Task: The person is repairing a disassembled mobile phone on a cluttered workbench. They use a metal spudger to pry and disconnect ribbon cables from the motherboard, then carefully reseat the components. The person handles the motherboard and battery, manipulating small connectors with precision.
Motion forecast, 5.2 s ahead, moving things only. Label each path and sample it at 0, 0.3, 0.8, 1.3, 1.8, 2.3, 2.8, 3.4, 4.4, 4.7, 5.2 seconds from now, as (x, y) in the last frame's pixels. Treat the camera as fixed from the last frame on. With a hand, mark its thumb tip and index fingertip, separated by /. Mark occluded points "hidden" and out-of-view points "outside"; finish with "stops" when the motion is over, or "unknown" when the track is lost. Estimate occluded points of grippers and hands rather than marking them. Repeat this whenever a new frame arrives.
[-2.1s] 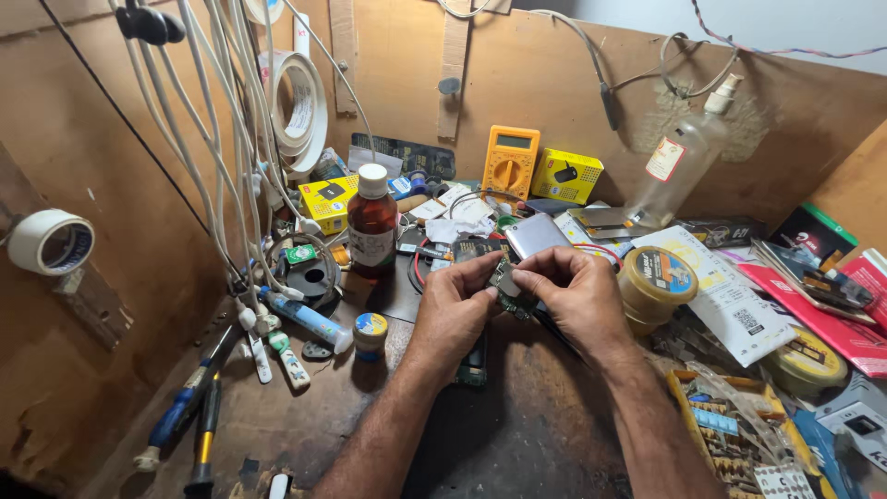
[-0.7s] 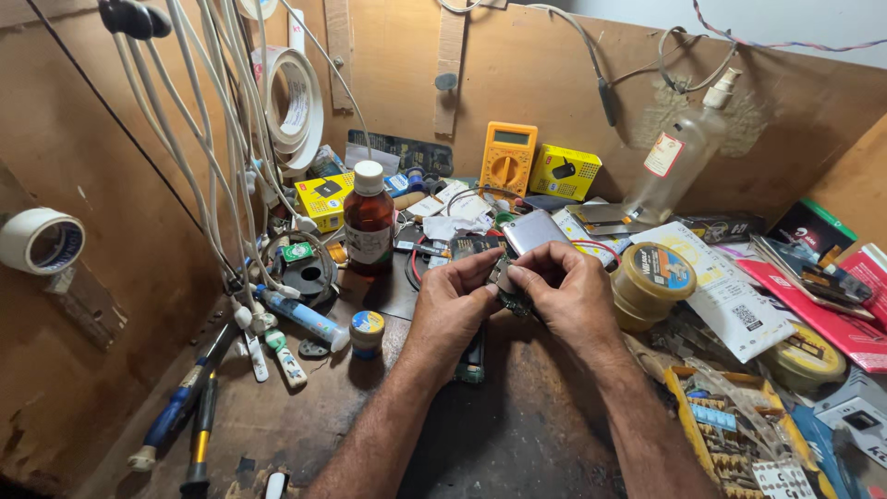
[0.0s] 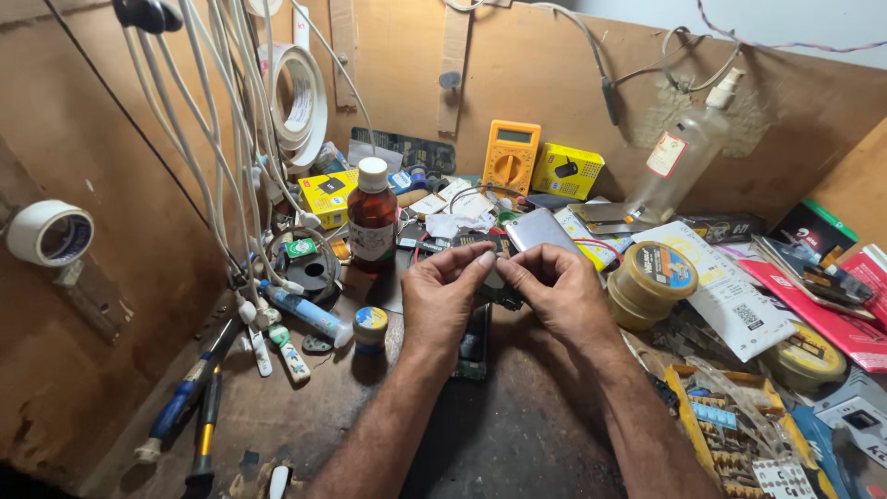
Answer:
green phone motherboard: (496, 280) (495, 274) (494, 279) (492, 274) (503, 261) (520, 281) (521, 282) (484, 252) stops
small grey metal shield cover: (493, 277) (491, 272) (490, 275) (487, 270) (493, 261) (514, 284) (515, 283) hidden hidden hidden hidden
left hand: (489, 256)/(492, 246) (486, 254)/(487, 242) (482, 249)/(484, 247) (473, 248)/(474, 264) (470, 236)/(481, 244) (496, 254)/(514, 281) (495, 258)/(520, 265) (461, 243)/(479, 220) (458, 241)/(468, 218) stops
right hand: (504, 268)/(506, 269) (504, 269)/(505, 269) (509, 274)/(506, 276) (504, 264)/(498, 266) (512, 269)/(508, 257) (524, 278)/(510, 228) (523, 266)/(507, 235) (494, 275)/(491, 248) (494, 274)/(485, 246) (493, 273)/(485, 251) (490, 274)/(479, 236)

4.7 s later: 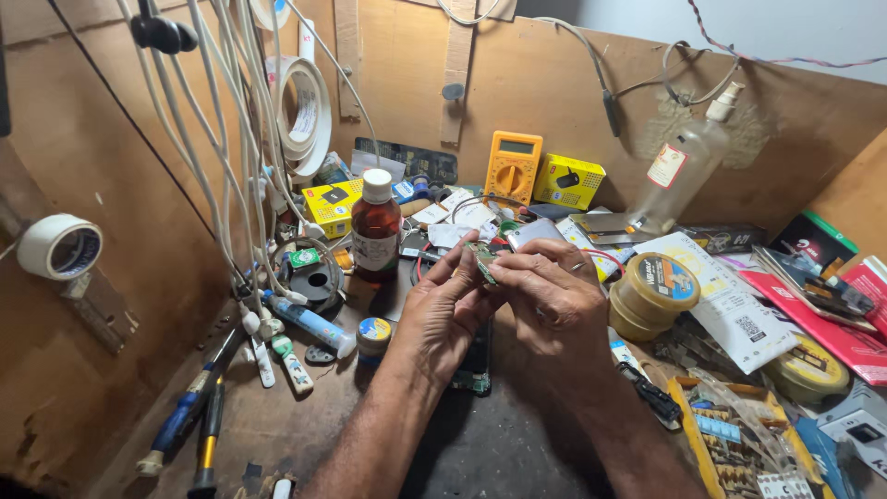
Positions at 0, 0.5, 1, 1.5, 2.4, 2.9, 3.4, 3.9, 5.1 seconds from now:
green phone motherboard: (486, 265) (490, 264) (488, 257) (488, 262) (478, 256) (503, 261) (518, 271) (523, 262) (503, 271)
small grey metal shield cover: hidden hidden hidden hidden hidden (500, 254) (510, 262) (518, 255) (496, 260)
left hand: (465, 255)/(477, 233) (472, 256)/(479, 231) (458, 249)/(468, 226) (462, 251)/(476, 228) (457, 246)/(470, 222) (477, 250)/(485, 233) (472, 245)/(502, 240) (515, 272)/(515, 235) (498, 275)/(499, 236)
right hand: (501, 286)/(494, 265) (498, 288)/(487, 250) (503, 276)/(515, 243) (503, 283)/(499, 264) (475, 300)/(486, 245) (523, 260)/(516, 250) (547, 262)/(540, 260) (544, 264)/(536, 263) (527, 260)/(519, 253)

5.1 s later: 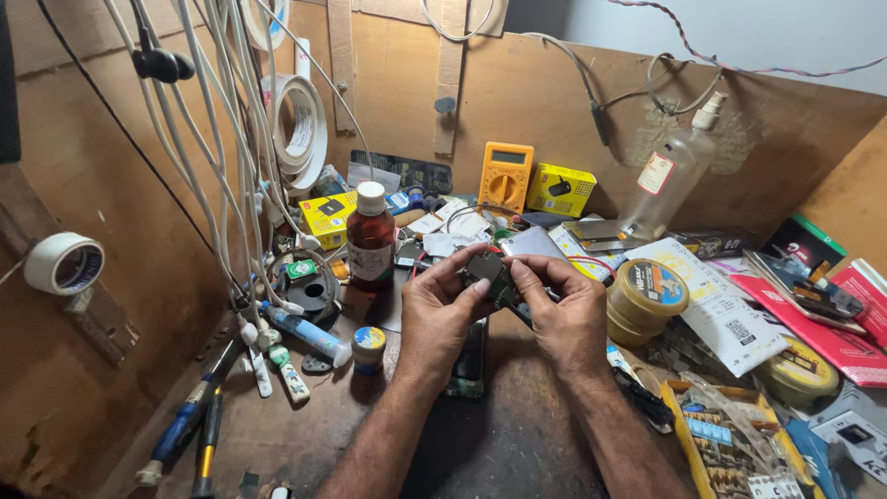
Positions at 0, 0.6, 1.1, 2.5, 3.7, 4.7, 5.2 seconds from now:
green phone motherboard: (492, 279) (496, 283) (497, 284) (479, 284) (476, 279) (469, 284) (467, 280)
small grey metal shield cover: (485, 268) (489, 274) (488, 275) hidden (519, 265) (514, 272) (513, 273)
left hand: (487, 282)/(487, 244) (493, 291)/(495, 252) (494, 291)/(497, 253) (471, 273)/(472, 248) (468, 276)/(476, 255) (488, 286)/(479, 263) (488, 288)/(475, 263)
right hand: (515, 268)/(508, 261) (521, 268)/(512, 271) (506, 276)/(509, 275) (489, 302)/(487, 283) (537, 257)/(528, 265) (534, 263)/(526, 273) (533, 265)/(525, 278)

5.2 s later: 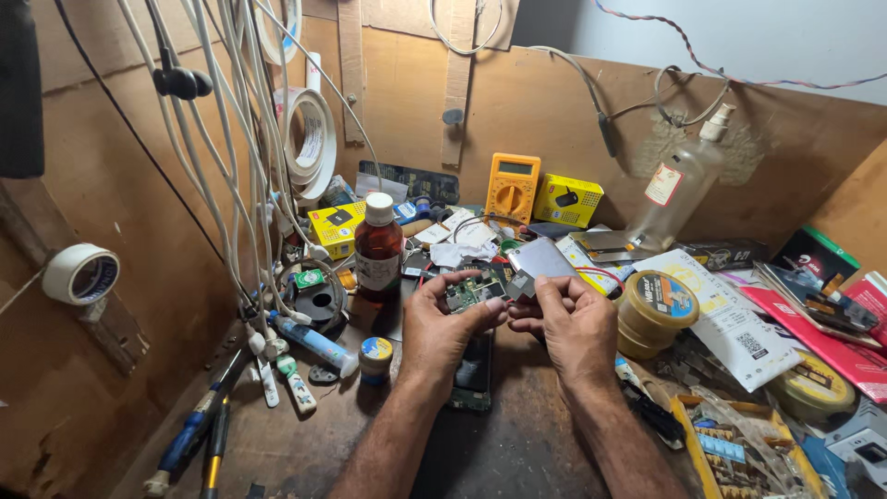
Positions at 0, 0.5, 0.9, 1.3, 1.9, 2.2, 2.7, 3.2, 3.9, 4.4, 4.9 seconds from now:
small grey metal shield cover: (521, 286) (517, 287) (516, 287) (510, 289) (498, 289) (496, 290) (484, 294) (484, 296) (487, 297) (494, 298) hidden
left hand: (496, 301)/(483, 275) (476, 276)/(481, 278) (434, 258)/(479, 276) (450, 264)/(481, 278) (454, 266)/(483, 277) (446, 266)/(476, 277) (451, 267)/(479, 277) (460, 278)/(480, 276) (475, 289)/(478, 274) (488, 288)/(493, 276) (476, 277)/(498, 276)
right hand: (542, 277)/(533, 290) (535, 278)/(527, 291) (532, 278)/(524, 293) (513, 284)/(509, 292) (496, 299)/(512, 280) (497, 299)/(530, 257) (483, 312)/(509, 259) (483, 313)/(510, 258) (501, 295)/(521, 258) (500, 293)/(498, 291) (506, 295)/(502, 294)

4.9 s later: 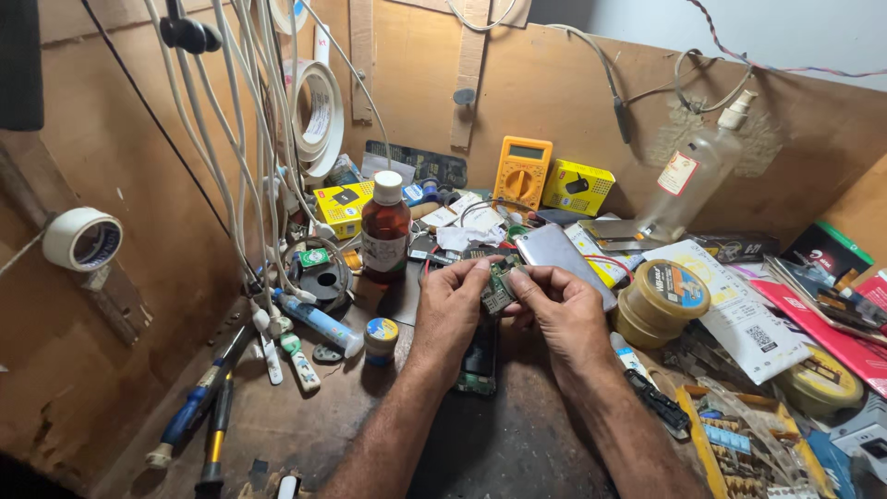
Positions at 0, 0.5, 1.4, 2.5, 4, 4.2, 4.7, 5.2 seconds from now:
green phone motherboard: (498, 286) (496, 284) (489, 278) (487, 274) (501, 270) (506, 268) (506, 267) (513, 260)
left hand: (485, 260)/(508, 260) (504, 278)/(505, 263) (491, 269)/(489, 257) (503, 273)/(493, 251) (507, 277)/(497, 258) (491, 268)/(496, 261) (475, 253)/(505, 269) (484, 256)/(500, 264)
right hand: (515, 279)/(511, 278) (520, 277)/(515, 281) (507, 287)/(505, 287) (530, 271)/(522, 270) (537, 272)/(532, 271) (531, 279)/(530, 269) (529, 281)/(532, 267) (576, 249)/(544, 243)

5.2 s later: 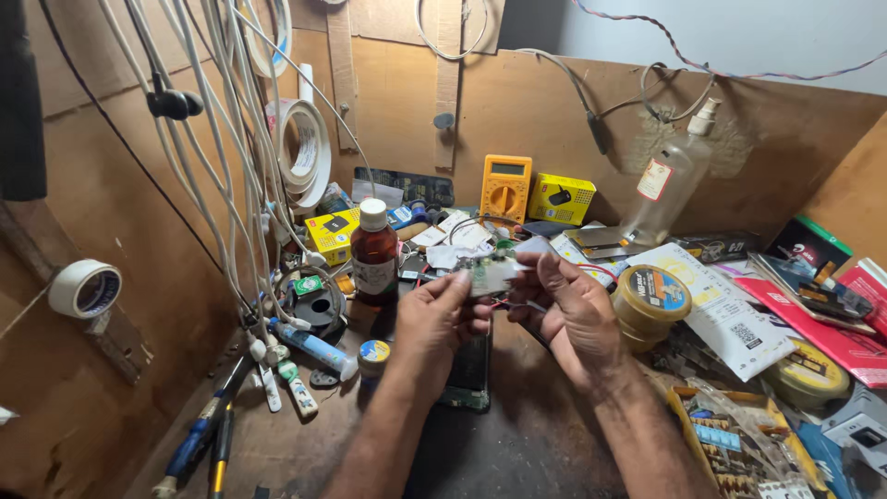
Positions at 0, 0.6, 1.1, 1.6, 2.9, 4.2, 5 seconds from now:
green phone motherboard: (492, 276) (496, 267) (492, 281) (492, 283) (490, 287) (518, 273) (501, 279)
left hand: (464, 274)/(481, 280) (454, 273)/(483, 283) (440, 265)/(461, 272) (466, 273)/(467, 273) (467, 287)/(468, 266) (454, 305)/(428, 285) (477, 341)/(452, 319)
right hand: (549, 262)/(520, 257) (513, 283)/(508, 282) (519, 284)/(509, 284) (518, 284)/(508, 285) (515, 287)/(508, 266) (532, 272)/(534, 261) (519, 284)/(517, 272)

